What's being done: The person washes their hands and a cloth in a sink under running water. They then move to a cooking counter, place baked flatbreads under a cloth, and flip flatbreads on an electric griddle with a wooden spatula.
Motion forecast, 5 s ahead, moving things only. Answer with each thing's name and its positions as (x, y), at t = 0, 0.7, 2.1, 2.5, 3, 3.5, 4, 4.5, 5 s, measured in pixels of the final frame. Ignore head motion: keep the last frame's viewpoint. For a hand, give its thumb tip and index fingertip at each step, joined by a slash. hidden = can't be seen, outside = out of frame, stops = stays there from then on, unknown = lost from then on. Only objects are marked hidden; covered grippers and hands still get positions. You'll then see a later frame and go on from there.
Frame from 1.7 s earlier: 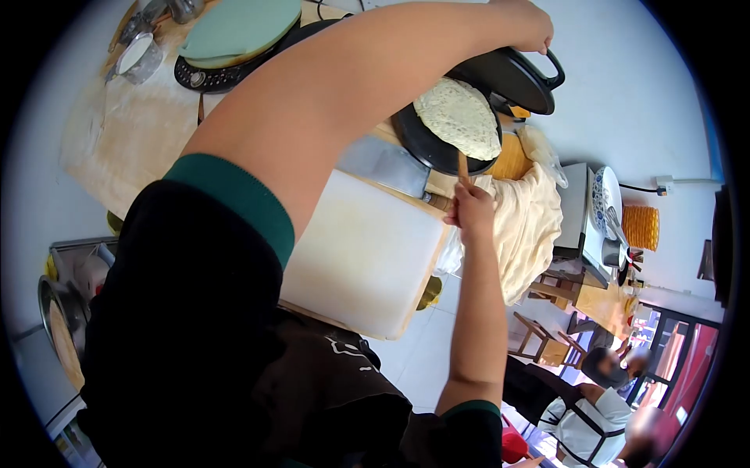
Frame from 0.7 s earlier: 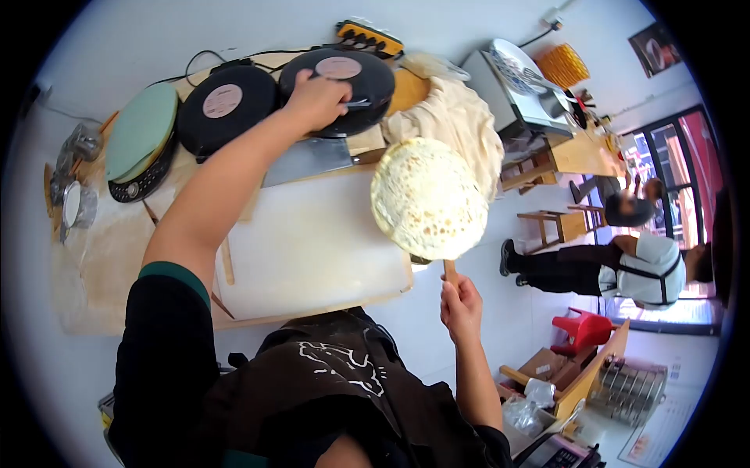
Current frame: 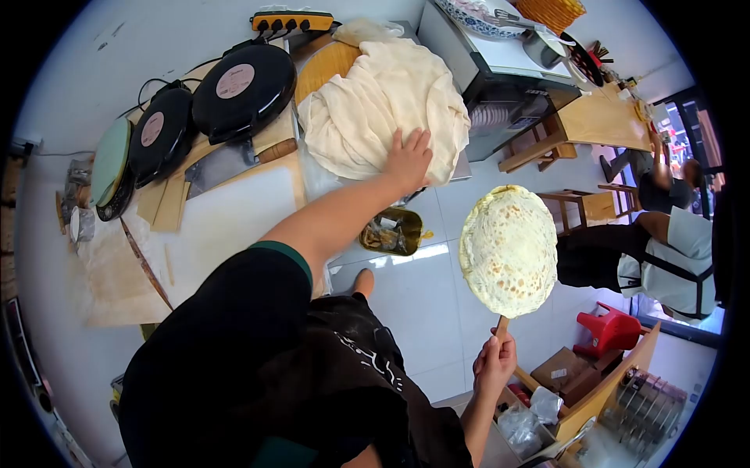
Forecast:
wooden spatula: (503, 324) (509, 301) (408, 150) (441, 207) (443, 70) (462, 72) (395, 54) (468, 87) (397, 224)
browned round flatbread: (509, 250) (528, 238) (400, 104) (386, 105) hidden hidden hidden hidden hidden
cream cloth: (384, 111) (401, 114) (339, 50) (350, 74) (376, 109) (375, 118) (375, 120) (377, 120) (369, 122)
left hand: (430, 175)/(428, 149) (427, 79)/(413, 54) outside (402, 18)/(404, 19) (345, 92)/(353, 77) (328, 71)/(326, 66) (343, 129)/(354, 108) (323, 197)/(313, 192) (322, 194)/(320, 159)
right hand: (492, 336)/(493, 333) (505, 313)/(503, 310) (410, 163)/(410, 166) (454, 252)/(459, 258) (432, 106)/(435, 96) (449, 106)/(451, 104) (386, 87)/(402, 82) (463, 119)/(475, 119) (407, 273)/(411, 260)

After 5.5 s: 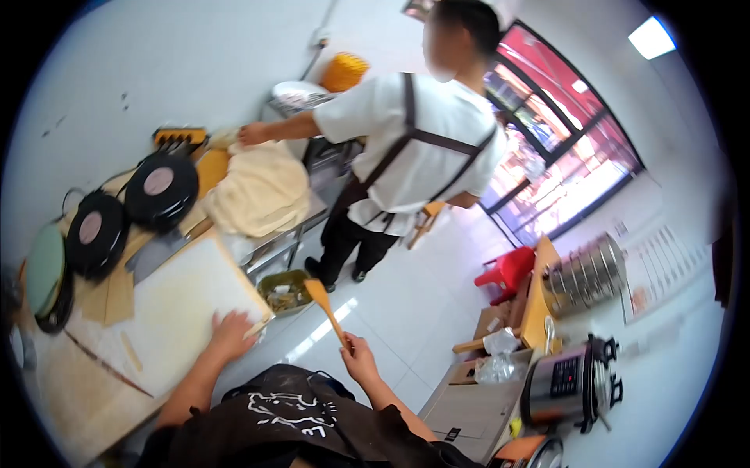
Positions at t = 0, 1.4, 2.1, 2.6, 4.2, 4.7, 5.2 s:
wooden spatula: (329, 314) (260, 336) (194, 337) (175, 318) (95, 228) (100, 234) (105, 239)
black griddle lid with pink label: (96, 233) (96, 233) (96, 233) (96, 233) (75, 179) (69, 177) (63, 175)
thin wooden rolling pin: (108, 365) (108, 365) (96, 368) (88, 368) stops
left hand: (257, 340)/(251, 328) (177, 423)/(159, 408) (129, 416)/(120, 406) (77, 315)/(73, 300) (48, 155)/(50, 154) unknown
right hand: (342, 349)/(347, 334) (292, 370)/(288, 353) (223, 372)/(221, 354) (200, 354)/(201, 336) (107, 233)/(103, 226) unknown

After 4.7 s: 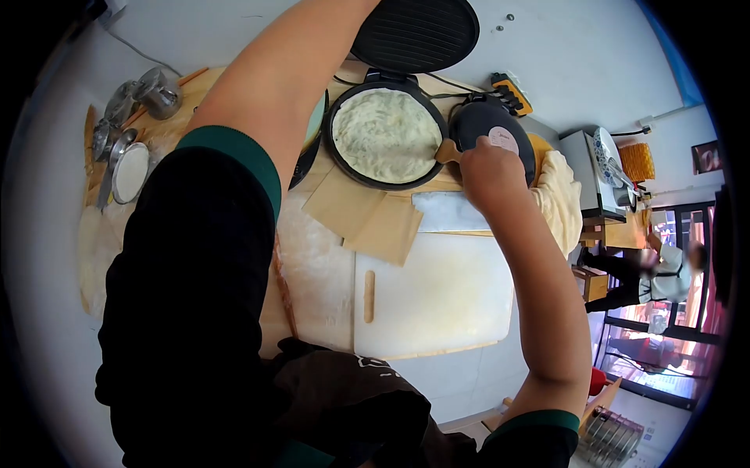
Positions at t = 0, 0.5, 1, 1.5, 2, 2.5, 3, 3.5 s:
wooden spatula: (470, 194) (466, 201) (463, 207) (437, 182) (444, 158) (434, 158) (431, 176) (418, 177)
black griddle lid with pink label: (414, 41) (410, 32) (407, 22) stops
pale round flatbread: (386, 136) (386, 136) (385, 129) (386, 131) (433, 85) (385, 129) stops

